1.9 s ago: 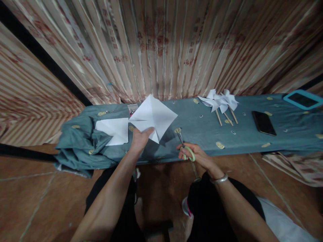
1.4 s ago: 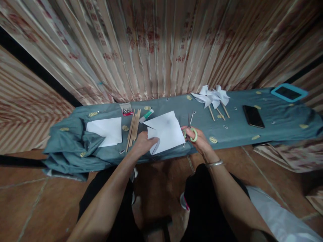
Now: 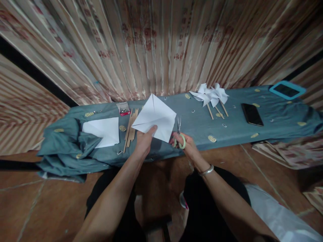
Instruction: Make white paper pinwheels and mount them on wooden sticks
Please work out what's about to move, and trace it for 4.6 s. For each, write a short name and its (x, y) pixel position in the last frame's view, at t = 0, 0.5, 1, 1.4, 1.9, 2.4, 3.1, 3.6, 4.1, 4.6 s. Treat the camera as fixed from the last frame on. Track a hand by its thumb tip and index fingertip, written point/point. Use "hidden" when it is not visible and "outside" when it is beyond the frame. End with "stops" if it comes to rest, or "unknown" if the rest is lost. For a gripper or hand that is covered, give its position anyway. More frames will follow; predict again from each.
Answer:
slit white paper square: (154, 120) (147, 115) (148, 115) (152, 116) (153, 116) (152, 117) (151, 117) (152, 117) (154, 117) (156, 120)
green-handled scissors: (179, 134) (167, 150) (168, 150) (169, 150) (169, 149) (168, 148) stops
left hand: (158, 126)/(151, 119) (150, 122)/(142, 114) (151, 122)/(143, 114) (155, 124)/(146, 115) (155, 125)/(147, 115) (155, 125)/(147, 116) (154, 124)/(146, 116) (155, 125)/(146, 116) (156, 126)/(147, 117) (157, 127)/(151, 120)
right hand: (174, 135)/(172, 139) (164, 156)/(160, 156) (164, 156)/(161, 156) (165, 155)/(162, 155) (164, 155)/(162, 155) (165, 156)/(163, 156) (163, 157)/(163, 156) (163, 155)/(162, 155) (163, 155)/(162, 154) (162, 154)/(162, 152)

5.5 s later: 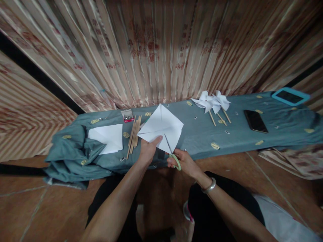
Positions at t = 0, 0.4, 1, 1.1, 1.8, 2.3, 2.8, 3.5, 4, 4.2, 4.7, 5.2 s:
slit white paper square: (161, 128) (161, 128) (162, 129) (162, 130) (151, 126) (154, 138) (161, 150) (156, 134) (138, 124) (135, 123) (139, 123) (141, 124)
green-handled scissors: (172, 153) (172, 153) (173, 153) (173, 153) (172, 160) (198, 134) (184, 138) (180, 130) (163, 147) (154, 156) stops
left hand: (163, 136)/(156, 129) (163, 136)/(156, 129) (164, 137)/(158, 131) (164, 137)/(158, 131) (154, 133)/(146, 125) (155, 144)/(150, 136) (158, 154)/(157, 149) (158, 143)/(154, 135) (141, 132)/(136, 128) (138, 131)/(135, 127) (141, 132)/(137, 126) (142, 133)/(138, 127)
right hand: (166, 161)/(167, 158) (166, 160)/(168, 158) (165, 160)/(168, 159) (165, 160)/(168, 159) (169, 167)/(169, 169) (185, 143)/(189, 136) (175, 148)/(180, 143) (169, 137)/(172, 133) (156, 151)/(156, 152) (149, 163)/(150, 164) (150, 160)/(150, 162) (150, 160)/(150, 162)

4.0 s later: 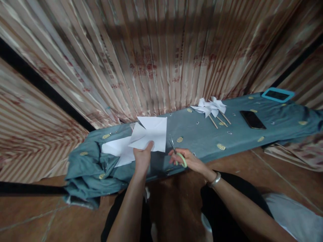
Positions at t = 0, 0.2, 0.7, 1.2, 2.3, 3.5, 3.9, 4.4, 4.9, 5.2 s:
slit white paper square: (149, 134) (147, 133) (151, 133) (152, 133) (152, 133) (153, 135) (153, 135) (155, 136) stops
green-handled scissors: (176, 152) (169, 162) (170, 160) stops
left hand: (153, 141)/(148, 138) (151, 140)/(147, 138) (154, 141)/(148, 136) (155, 141)/(150, 137) (154, 142)/(149, 137) (155, 144)/(151, 140) (155, 144)/(151, 140) (156, 145)/(152, 141) (158, 147)/(154, 143) (158, 147)/(154, 142)
right hand: (171, 156)/(170, 158) (167, 168)/(165, 170) (167, 165)/(165, 168) (167, 165)/(165, 168) (167, 167)/(165, 168) (165, 168)/(165, 167) stops

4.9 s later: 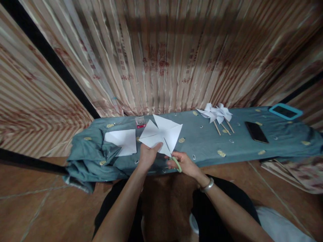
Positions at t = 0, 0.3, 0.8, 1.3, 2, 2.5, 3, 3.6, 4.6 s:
slit white paper square: (161, 134) (161, 133) (162, 133) (162, 135) (164, 134) (175, 132) (183, 138) (180, 138) (179, 138)
green-handled scissors: (172, 157) (172, 156) (173, 156) (171, 155) (175, 157) (202, 144) (202, 140) (202, 137) (202, 137)
left hand: (162, 143)/(158, 138) (162, 142)/(158, 137) (162, 144)/(159, 138) (163, 144)/(158, 137) (165, 142)/(160, 137) (175, 139)/(170, 135) (182, 145)/(176, 138) (178, 151)/(180, 145) (156, 133)/(155, 129)
right hand: (166, 164)/(166, 161) (166, 165)/(166, 162) (165, 163)/(167, 162) (164, 162)/(169, 163) (171, 161)/(171, 163) (195, 149)/(199, 144) (202, 142)/(203, 138) (181, 146)/(178, 138) (179, 144)/(178, 136)

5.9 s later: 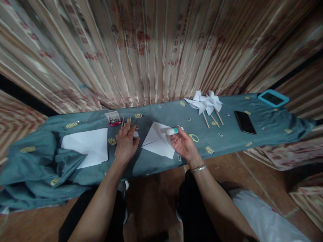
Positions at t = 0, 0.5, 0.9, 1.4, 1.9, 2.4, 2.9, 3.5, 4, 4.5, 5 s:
green and white glue stick: (175, 131) (169, 133) (159, 136) (160, 136) (173, 132) (172, 131) (168, 131) (165, 131) (163, 132) (163, 133) (165, 134)
left hand: (138, 137)/(137, 126) (164, 146)/(160, 133) (156, 140)/(154, 134) (158, 140)/(155, 134) (161, 148)/(162, 137) (167, 156)/(166, 144) stops
right hand: (177, 127)/(177, 132) (170, 130)/(170, 133) (166, 133)/(164, 132) (168, 133)/(166, 135) (175, 128)/(175, 131) (166, 132)/(169, 134) (162, 134)/(167, 134) (159, 134)/(165, 133) (158, 135)/(162, 135) (158, 137)/(163, 137) (160, 139)/(164, 138)

